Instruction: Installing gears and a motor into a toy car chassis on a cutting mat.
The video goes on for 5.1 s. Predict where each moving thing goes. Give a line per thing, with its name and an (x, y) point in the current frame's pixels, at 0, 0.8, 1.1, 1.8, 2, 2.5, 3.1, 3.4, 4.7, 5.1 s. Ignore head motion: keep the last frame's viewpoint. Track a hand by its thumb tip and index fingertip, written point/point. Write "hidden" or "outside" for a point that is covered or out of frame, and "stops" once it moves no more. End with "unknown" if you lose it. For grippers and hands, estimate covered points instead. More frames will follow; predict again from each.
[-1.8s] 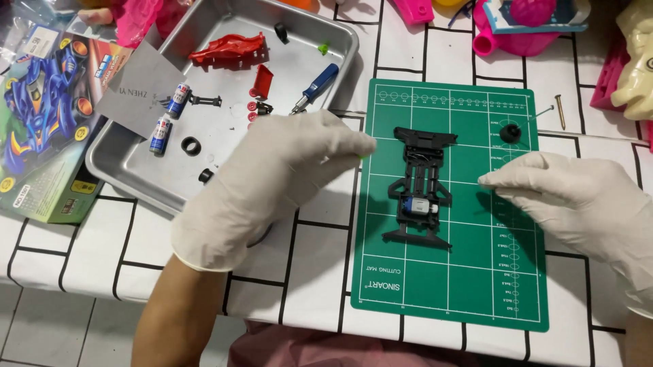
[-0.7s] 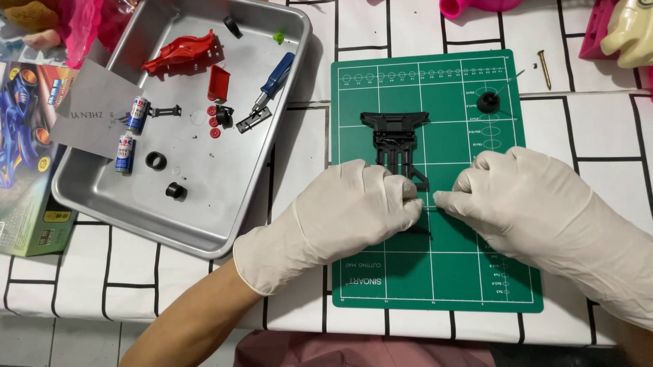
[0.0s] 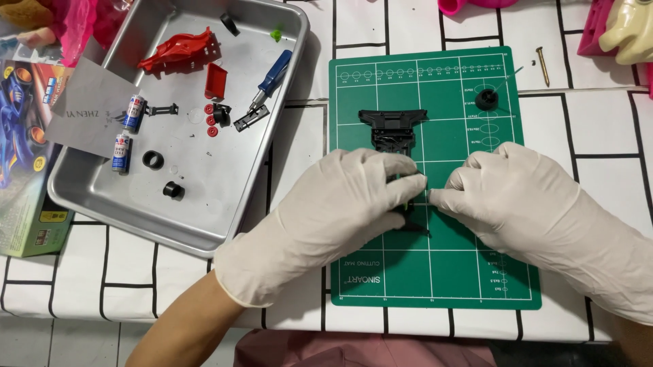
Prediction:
black toy car chassis with motor: (394, 150) (392, 167) (392, 163) (395, 141) (392, 139) (383, 133) (377, 138) stops
small green gear: (425, 196) (401, 202) (396, 203) (402, 187) (401, 187) (398, 178) hidden hidden (394, 176) (394, 176)
metal axle with black wheel: (421, 204) (417, 204) (411, 202) (417, 191) (415, 190) (411, 184) (405, 183) hidden (443, 169) (438, 172)
left hand: (406, 206)/(406, 184) (393, 196)/(357, 147) (395, 193)/(369, 160) (401, 194)/(398, 151) (402, 194)/(397, 152) (405, 187)/(390, 150) (401, 187)/(389, 154) (401, 186)/(386, 154) (387, 164)/(387, 144) (394, 182)/(384, 153)
right hand: (447, 198)/(448, 196) (434, 193)/(430, 190) (426, 194)/(425, 193) (436, 187)/(427, 178) (436, 185)/(426, 180) (439, 181)/(417, 173) (429, 174)/(413, 173) (422, 177)/(408, 177) (427, 191)/(424, 155) (445, 190)/(430, 161)

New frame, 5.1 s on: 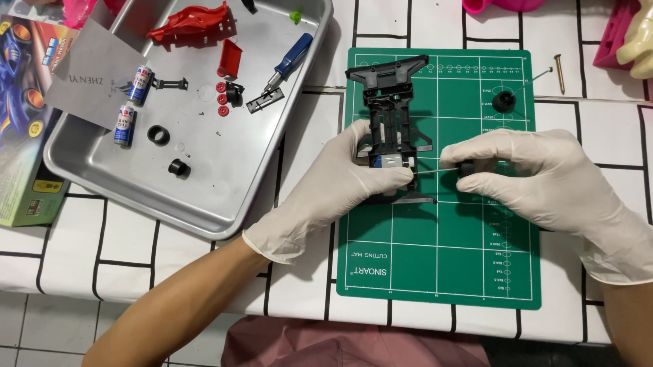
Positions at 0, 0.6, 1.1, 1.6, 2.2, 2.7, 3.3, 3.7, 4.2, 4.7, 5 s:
black toy car chassis with motor: (391, 129) (392, 131) (391, 133) (393, 133) (389, 136) stops
metal axle with black wheel: (454, 169) (442, 172) (433, 174) (437, 175) (433, 179) (432, 184) (429, 186) stops
right hand: (459, 188)/(447, 158) (446, 190)/(438, 160) (434, 192)/(429, 159) (438, 192)/(433, 158) (434, 199)/(428, 164) (433, 206)/(428, 169) (430, 203)/(427, 171) (431, 204)/(424, 172) (427, 205)/(423, 172) (430, 205)/(430, 170) (426, 203)/(429, 169)

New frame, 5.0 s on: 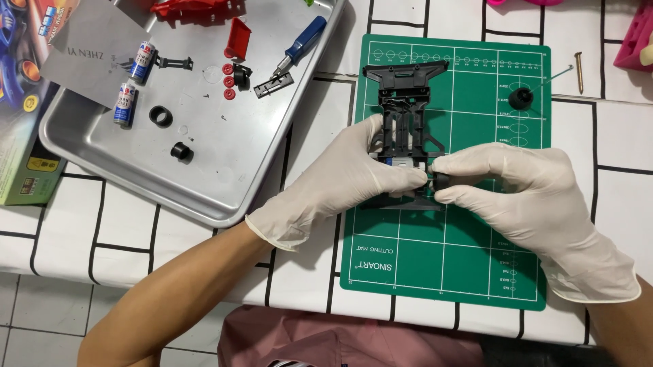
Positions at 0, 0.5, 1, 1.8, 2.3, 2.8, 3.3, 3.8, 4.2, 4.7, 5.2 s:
black toy car chassis with motor: (404, 133) (405, 135) (406, 136) (405, 132) (407, 130) (426, 132) (434, 133) (447, 133) (484, 116) stops
metal axle with black wheel: (439, 181) (437, 185) (435, 182) (437, 178) (442, 174) (460, 171) (467, 175) (481, 175) (516, 160) (517, 157) (512, 156)
black wheel hub: (181, 151) (181, 151) (181, 151) (181, 151) (181, 151) (181, 151) (181, 151) (181, 151) (226, 156) (295, 163) (383, 172)
left hand: (426, 178)/(419, 147) (426, 180)/(417, 150) (425, 181)/(416, 151) (428, 179)/(418, 144) (431, 172)/(419, 144) (430, 168)/(431, 132) (441, 175)/(436, 132) (439, 173)/(427, 125) (248, 39)/(236, 46) (179, 166)/(183, 145) (383, 180)/(409, 167)
right hand: (439, 200)/(444, 164) (439, 206)/(445, 173) (434, 196)/(436, 168) (437, 197)/(440, 162) (454, 185)/(454, 156) (446, 186)/(444, 122) (437, 184)/(430, 132) (445, 182)/(440, 132) (473, 159)/(478, 110) (472, 154)/(477, 107) (467, 153)/(467, 112)

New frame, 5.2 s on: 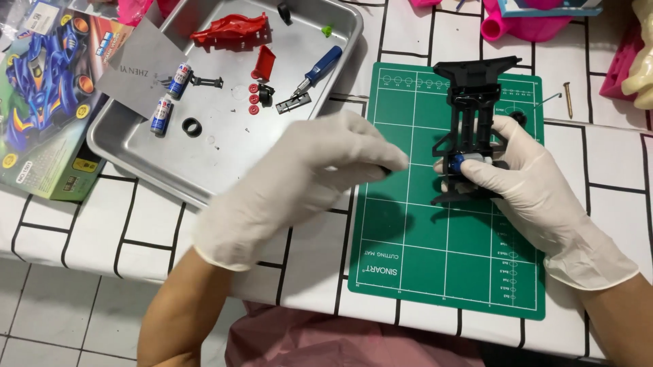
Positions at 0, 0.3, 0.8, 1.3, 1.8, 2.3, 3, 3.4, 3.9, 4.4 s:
metal axle with black wheel: (500, 166) (502, 167) (497, 172) (493, 174) (494, 175) (489, 174) (488, 174) (486, 174) stops
black wheel hub: (384, 170) (419, 180) (422, 171) (423, 176) (424, 174) (425, 177) (426, 173) (424, 178) stops
left hand: (384, 180)/(406, 168) (430, 196)/(434, 176) (422, 184)/(428, 161) (423, 191)/(425, 167) (427, 190)/(426, 166) (425, 192)/(426, 165) (425, 185)/(426, 167) (425, 195)/(424, 167) (424, 189)/(422, 166) (424, 196)/(422, 169)
right hand: (460, 163)/(460, 128) (460, 163)/(461, 127) (455, 169)/(469, 131) (451, 173)/(466, 129) (451, 174)/(468, 131) (449, 171)/(463, 132) stops

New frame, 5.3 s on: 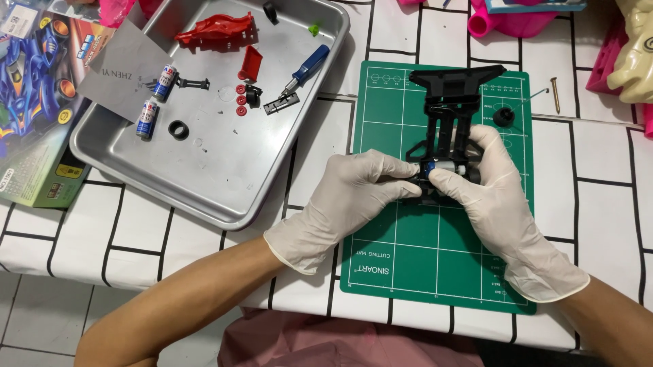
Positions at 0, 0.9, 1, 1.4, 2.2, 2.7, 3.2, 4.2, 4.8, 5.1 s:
black toy car chassis with motor: (447, 136) (461, 128) (459, 128) (479, 121) (471, 120) (476, 118) (468, 122) (459, 128) stops
small green gear: hidden hidden (466, 177) (483, 170) (477, 167) (480, 167) (475, 170) (469, 174) stops
metal axle with black wheel: (472, 176) (480, 173) (479, 176) (496, 169) (489, 167) (494, 165) (488, 167) (482, 171) stops
black wheel hub: (415, 179) (418, 172) (419, 174) (434, 167) (428, 165) (432, 163) (428, 168) stops
black rubber tire: (179, 129) (179, 129) (179, 129) (179, 129) (183, 113) (416, 154) (415, 166) stops
left hand: (417, 194)/(410, 175) (418, 195)/(412, 160) (419, 197)/(413, 161) (379, 144)/(381, 151) (197, 124)/(190, 106) (417, 172)/(424, 142) (415, 184)/(420, 154) (412, 186)/(412, 163) stops
right hand: (434, 173)/(449, 135) (440, 169)/(454, 126) (430, 181)/(454, 127) (440, 175)/(470, 120) (435, 172)/(463, 127) (441, 170)/(468, 125) (433, 174)/(462, 129) (423, 178)/(454, 133) (422, 178)/(456, 128) (421, 179)/(459, 127)

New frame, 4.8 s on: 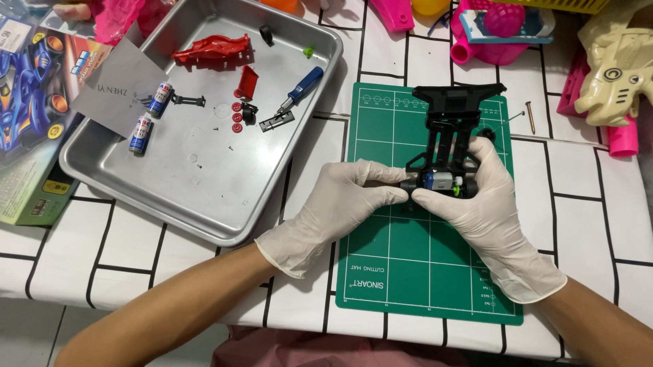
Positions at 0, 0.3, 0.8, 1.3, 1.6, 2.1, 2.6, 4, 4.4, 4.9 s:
black toy car chassis with motor: (448, 146) (449, 148) (456, 144) (453, 144) (456, 153) (460, 138) (453, 144) (452, 147) (452, 149) (450, 134)
left hand: (404, 197)/(405, 176) (404, 201)/(406, 176) (410, 192)/(409, 176) (409, 200)/(406, 173) (410, 196)/(410, 177) (410, 191)/(410, 161) (406, 196)/(403, 170) (406, 202)/(401, 176) (409, 205)/(403, 180) (406, 186)/(406, 150)
right hand: (414, 194)/(445, 147) (414, 195)/(447, 146) (414, 191)/(453, 142) (413, 190)/(448, 143) (412, 194)/(460, 146) (418, 183)/(454, 137) (414, 187)/(447, 140) (417, 192)/(446, 140) (416, 193)/(448, 143) (439, 175)/(439, 138)

